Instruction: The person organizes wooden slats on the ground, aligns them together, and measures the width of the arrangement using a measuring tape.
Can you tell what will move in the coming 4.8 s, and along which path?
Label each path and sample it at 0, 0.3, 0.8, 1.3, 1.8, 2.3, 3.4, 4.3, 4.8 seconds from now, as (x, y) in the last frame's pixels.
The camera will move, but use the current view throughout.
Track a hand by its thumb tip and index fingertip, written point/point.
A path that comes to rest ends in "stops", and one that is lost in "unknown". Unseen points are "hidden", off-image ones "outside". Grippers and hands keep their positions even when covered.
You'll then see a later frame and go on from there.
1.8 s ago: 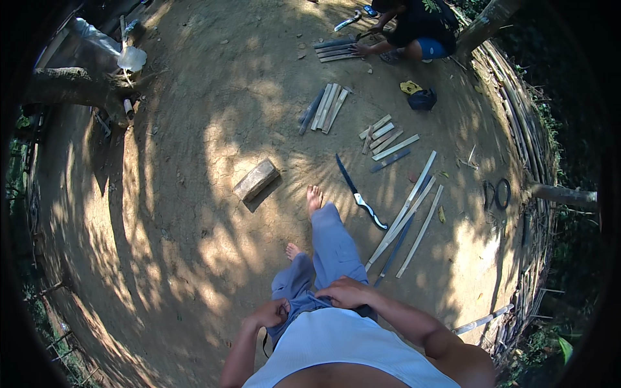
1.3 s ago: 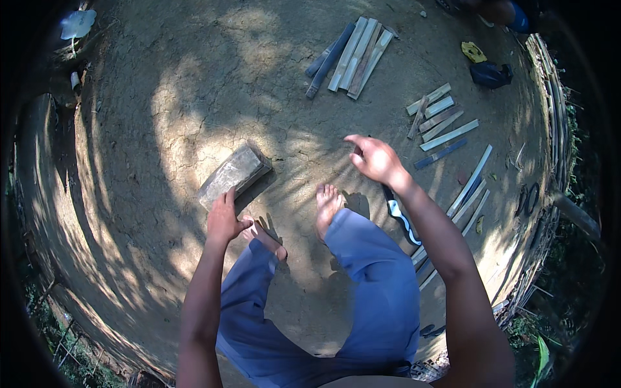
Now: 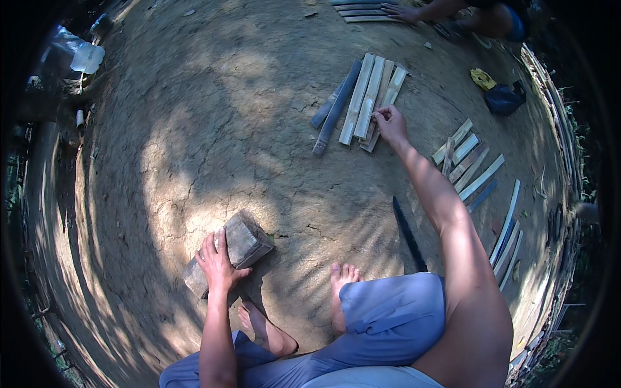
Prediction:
wooden block: (231, 252) (231, 251) (230, 252) (229, 250) (193, 252) (192, 258) (192, 258) (188, 261) (179, 256)
brown streaked bamboo slat: (370, 97) (370, 97) (370, 97) (370, 97) (370, 99) (381, 102) (261, 219) (257, 225) (257, 225)
blue-gray bamboo slat: (337, 108) (337, 108) (337, 108) (337, 108) (337, 108) (337, 108) (342, 105) (285, 183) (281, 212)
left hand: (246, 273)/(220, 229) (246, 273)/(220, 228) (247, 273)/(220, 229) (244, 274)/(220, 226) (207, 275)/(182, 230) (211, 234)/(182, 204) (268, 224)/(262, 218) (221, 263)/(193, 222) (254, 236)/(236, 231)
right hand: (375, 114)/(377, 111) (375, 119)/(372, 117) (374, 129)/(366, 126) (348, 141)/(363, 114) (357, 149)/(365, 116) (377, 114)/(374, 115) (323, 135)/(336, 115) (296, 220)/(295, 216) (298, 245)/(299, 241)

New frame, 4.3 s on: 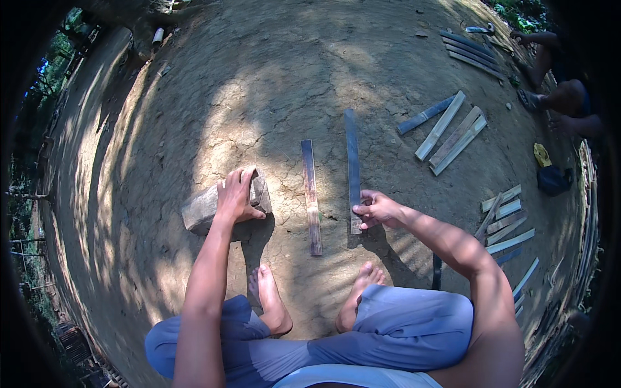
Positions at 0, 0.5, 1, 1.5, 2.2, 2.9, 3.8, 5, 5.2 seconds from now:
wooden block: (225, 203) (220, 194) stops
brown streaked bamboo slat: (311, 198) (311, 198) (292, 210) stops
blue-gray bamboo slat: (353, 171) (337, 196) (322, 195) (313, 206) stops
dark bamboo slat with pale underside: (510, 242) (510, 242) (510, 242) (510, 242) (510, 242) (512, 241) (539, 190) (502, 183) (518, 217)
left hand: (259, 218)/(251, 168) (304, 206)/(288, 195) (303, 225)/(288, 222) (301, 224)/(286, 221) (311, 195)/(301, 184) (311, 192)/(304, 184) (289, 210)/(278, 206) (236, 203)/(214, 162) (237, 204)/(213, 162)
right hand: (353, 208)/(351, 204) (340, 231)/(341, 229) (329, 233)/(329, 231) (323, 236)/(324, 237) (359, 290)/(361, 291) (491, 239)/(495, 242) (512, 217)/(522, 217) (478, 211)/(485, 216) (492, 228)/(501, 236)

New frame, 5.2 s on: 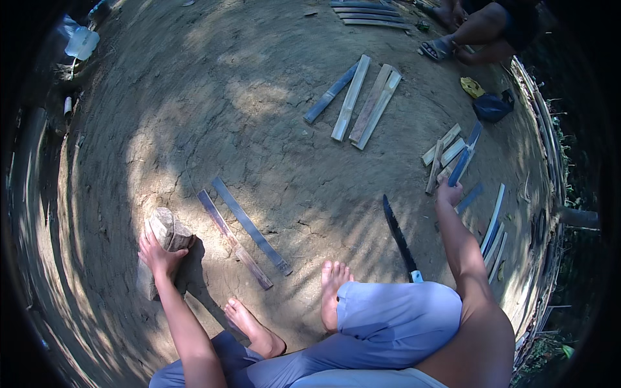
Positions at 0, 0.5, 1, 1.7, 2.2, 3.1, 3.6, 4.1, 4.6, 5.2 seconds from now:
wooden block: (163, 248) (156, 256) (151, 271) stops
brown streaked bamboo slat: (234, 241) (234, 241) (234, 241) (182, 266) (203, 248) (184, 248) (185, 246) (191, 233) stops
blue-gray bamboo slat: (250, 226) (250, 226) (250, 226) (250, 226) (251, 198) (206, 233) (209, 225) (208, 224) stops
dark bamboo slat with pale underside: (465, 157) (462, 170) stops
brown bamboo slat with pale underside: (350, 97) (350, 97) (363, 100) (251, 250) (247, 245) (247, 245) (253, 243) stops
left hand: (183, 254)/(145, 223) (171, 257)/(131, 236) (230, 260)/(218, 260) (210, 277)/(201, 281) (222, 267)/(209, 269) (222, 277)/(213, 283) (235, 277)/(216, 276) (234, 269)/(219, 265) (239, 270)/(222, 265) (240, 269)/(221, 263)
right hand: (442, 175)/(455, 179) (351, 122)/(360, 109) (357, 119)/(360, 110) (299, 238)/(282, 223) (251, 201)/(245, 168) (219, 242)/(209, 228) (245, 254)/(240, 240) (223, 237)/(225, 233) stops

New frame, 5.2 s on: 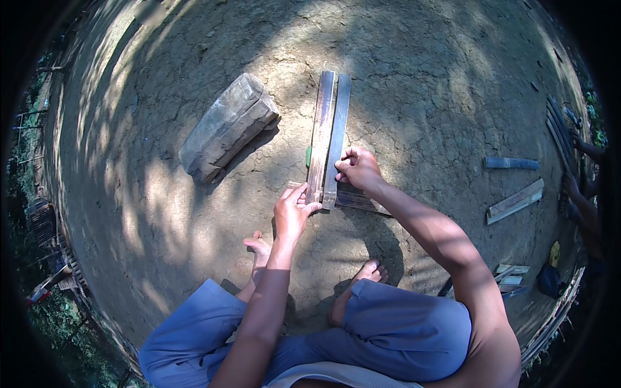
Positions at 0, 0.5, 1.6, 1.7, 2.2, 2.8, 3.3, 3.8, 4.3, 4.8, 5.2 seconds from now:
wooden block: (229, 127) (229, 127) (229, 127) (229, 127) (229, 127) (229, 127) (229, 127) (229, 127) (228, 121) (179, 161) (180, 166)
left hand: (318, 205)/(306, 184) (295, 204)/(281, 191) (403, 159)/(404, 140) (416, 162)/(419, 144) (424, 159)/(427, 145) (430, 175)/(432, 161) (427, 181)/(427, 167) (298, 179)/(293, 174) (235, 147)/(215, 100) (195, 169)/(171, 143) (301, 193)/(320, 182)
right hand: (336, 164)/(340, 161) (336, 162)/(340, 162) (360, 327)/(357, 316) (366, 337)/(362, 329) (357, 355)/(365, 365) (379, 343)/(397, 355) (471, 294)/(493, 292) (466, 173)/(472, 153) (340, 183)/(341, 165) (355, 215)/(340, 192) (353, 207)/(330, 191)

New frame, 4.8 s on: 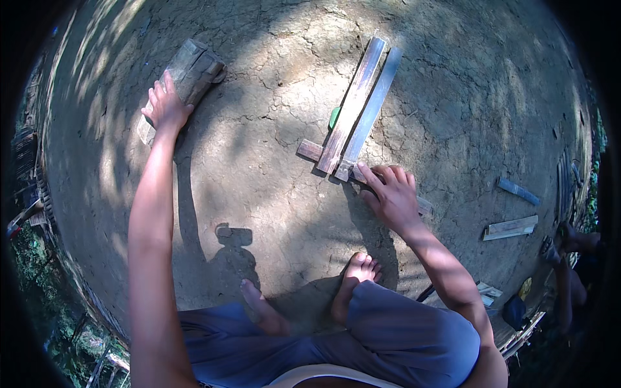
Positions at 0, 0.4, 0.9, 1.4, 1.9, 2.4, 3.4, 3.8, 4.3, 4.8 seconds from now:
brown streaked bamboo slat: (350, 105) (353, 106) (315, 140) (309, 142) (298, 136) (312, 123) (296, 139) (295, 140) (306, 133) (268, 148)
blue-gray bamboo slat: (369, 113) (370, 116) (340, 135) (333, 138) (323, 140) (333, 136) (314, 145) (314, 145) (319, 143) (309, 138)
brown bamboo slat with pale underside: (361, 175) (361, 175) (345, 190) (351, 184) (351, 184) (351, 184) (350, 179) (323, 190) (333, 190) (333, 190)
green and black tape measure: hidden hidden (528, 267) (528, 267) (520, 253) (516, 267) (445, 263) stops
left hand: (198, 102)/(180, 67) (314, 155)/(340, 149) (279, 195)/(301, 182) (298, 203)/(294, 181) (302, 182)/(289, 182) (312, 190)/(292, 186) (270, 211)/(266, 195) (263, 204)/(265, 188) (289, 180)/(278, 169) (276, 190)/(262, 184)
right hand: (367, 195)/(360, 165) (366, 186)/(348, 162) (337, 192)/(309, 186) (484, 228)/(494, 220) (517, 254)/(527, 255) (518, 262)/(524, 265) (395, 194)/(396, 172) (367, 198)/(367, 183) (313, 155)/(324, 150) (317, 146)/(308, 140)

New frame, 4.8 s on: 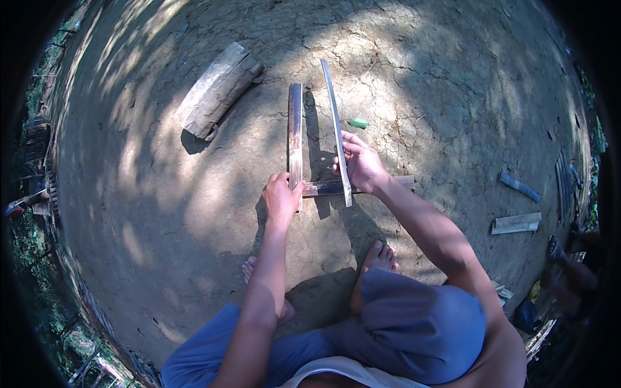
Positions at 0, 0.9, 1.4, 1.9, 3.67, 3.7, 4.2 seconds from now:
blue-gray bamboo slat: (337, 133) (350, 164) (339, 154) (347, 156) (319, 135) stops
left hand: (302, 183)/(289, 178) (269, 161)/(299, 164) (327, 201)/(330, 195) (338, 195)/(340, 191) (306, 175)/(293, 173) (306, 175)/(293, 172) (303, 180)/(290, 165)
right hand: (344, 138)/(336, 135) (377, 162)/(364, 147) (361, 158)/(364, 134) (346, 178)/(352, 155) (323, 164)/(325, 146) (324, 164)/(325, 146) (324, 164)/(328, 141)

